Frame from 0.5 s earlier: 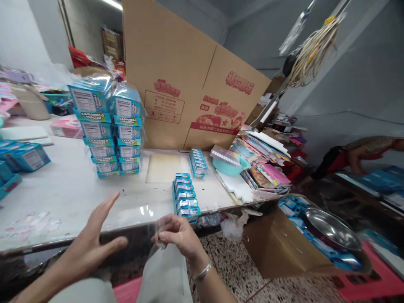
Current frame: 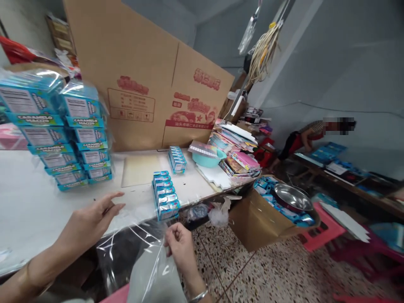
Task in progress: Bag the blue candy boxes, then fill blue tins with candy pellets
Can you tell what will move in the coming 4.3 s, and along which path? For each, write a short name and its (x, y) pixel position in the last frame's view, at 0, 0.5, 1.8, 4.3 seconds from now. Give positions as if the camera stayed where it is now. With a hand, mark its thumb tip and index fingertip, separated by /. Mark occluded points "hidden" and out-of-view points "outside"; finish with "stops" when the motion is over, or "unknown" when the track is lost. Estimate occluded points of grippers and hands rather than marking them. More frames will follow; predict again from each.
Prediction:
tray of blue candy boxes: (165, 194) (165, 194) (165, 194) (157, 174)
clear plastic bag: (136, 263) (146, 256) (154, 235) (158, 152)
left hand: (120, 205)/(121, 194) (138, 196)/(139, 182) (131, 185)/(125, 175) (151, 167)/(146, 172)
right hand: (164, 230)/(167, 234) (174, 231)/(178, 235) (182, 278)/outside (164, 161)/(167, 167)

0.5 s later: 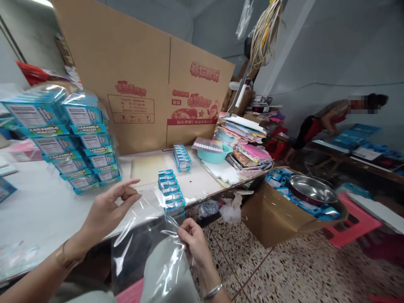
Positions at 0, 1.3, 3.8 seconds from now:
tray of blue candy boxes: (170, 191) (170, 191) (162, 173)
clear plastic bag: (150, 252) (156, 233) (160, 152)
left hand: (139, 195)/(140, 182) (129, 185)/(124, 175) (154, 166)/(149, 172)
right hand: (177, 229)/(183, 232) (187, 274)/(171, 300) (166, 159)/(171, 165)

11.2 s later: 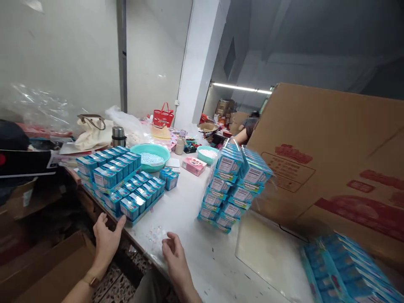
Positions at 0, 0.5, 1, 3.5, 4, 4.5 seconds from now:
tray of blue candy boxes: (143, 197) (143, 198) (157, 200) (257, 302) stops
clear plastic bag: hidden hidden hidden (268, 249) outside outside
left hand: (123, 214)/(104, 209) (125, 215)/(118, 213) (136, 221)/(116, 216) unknown
right hand: (163, 243)/(166, 236) (135, 221)/(151, 205) (154, 216)/(173, 204) (273, 240)/(275, 250) outside unknown

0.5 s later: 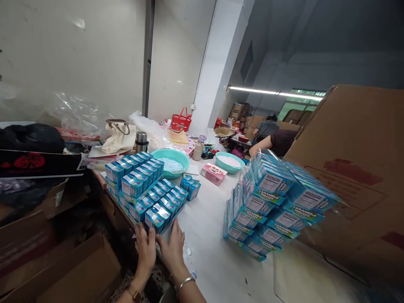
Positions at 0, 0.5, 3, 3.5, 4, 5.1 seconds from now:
tray of blue candy boxes: (167, 209) (182, 213) outside stops
clear plastic bag: hidden hidden (321, 292) outside hidden hidden
left hand: (150, 228)/(141, 223) (162, 237)/(141, 228) unknown
right hand: (159, 235)/(174, 217) (180, 231)/(198, 218) (328, 279)/(333, 295) unknown

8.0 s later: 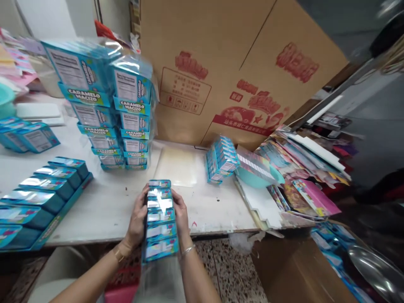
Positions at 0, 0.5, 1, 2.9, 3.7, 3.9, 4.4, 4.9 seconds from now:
tray of blue candy boxes: (160, 220) (159, 227) (158, 225) (236, 141) stops
tray of blue candy boxes: (41, 200) (41, 200) (41, 200) (41, 200) (74, 208) (81, 209) (118, 204) (118, 204)
clear plastic bag: (160, 227) (158, 233) (158, 230) (236, 141) stops
clear plastic bag: hidden hidden hidden hidden (166, 167) (170, 167) (178, 174) (160, 266)
left hand: (148, 203)/(149, 188) (150, 180)/(157, 187) (152, 174)/(158, 182) outside unknown
right hand: (170, 199)/(169, 192) (173, 180)/(163, 186) (177, 179)/(167, 181) (156, 215)/(153, 217) (162, 169)/(163, 175) (168, 170)/(170, 173) (183, 175)/(185, 184) (183, 282)/(192, 239)

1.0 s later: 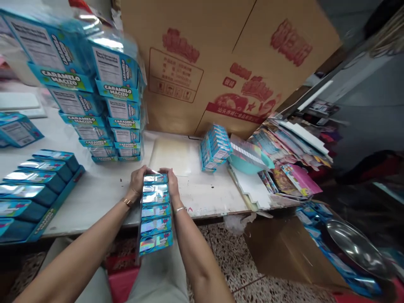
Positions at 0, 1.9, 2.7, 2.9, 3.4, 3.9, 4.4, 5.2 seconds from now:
tray of blue candy boxes: (155, 212) (229, 129) stops
tray of blue candy boxes: (35, 194) (35, 194) (69, 200) (76, 202) (113, 195) stops
clear plastic bag: (155, 216) (229, 129) stops
clear plastic bag: hidden hidden (160, 157) (164, 157) (171, 162) (156, 244) (132, 275) outside
left hand: (146, 165)/(153, 172) outside unknown
right hand: (172, 168)/(162, 171) (152, 202)/(149, 204) (156, 160)/(158, 165) (162, 160)/(165, 163) (176, 162)/(178, 172) (179, 257)/(187, 221) (181, 254)/(177, 255) (152, 261)/(124, 216)

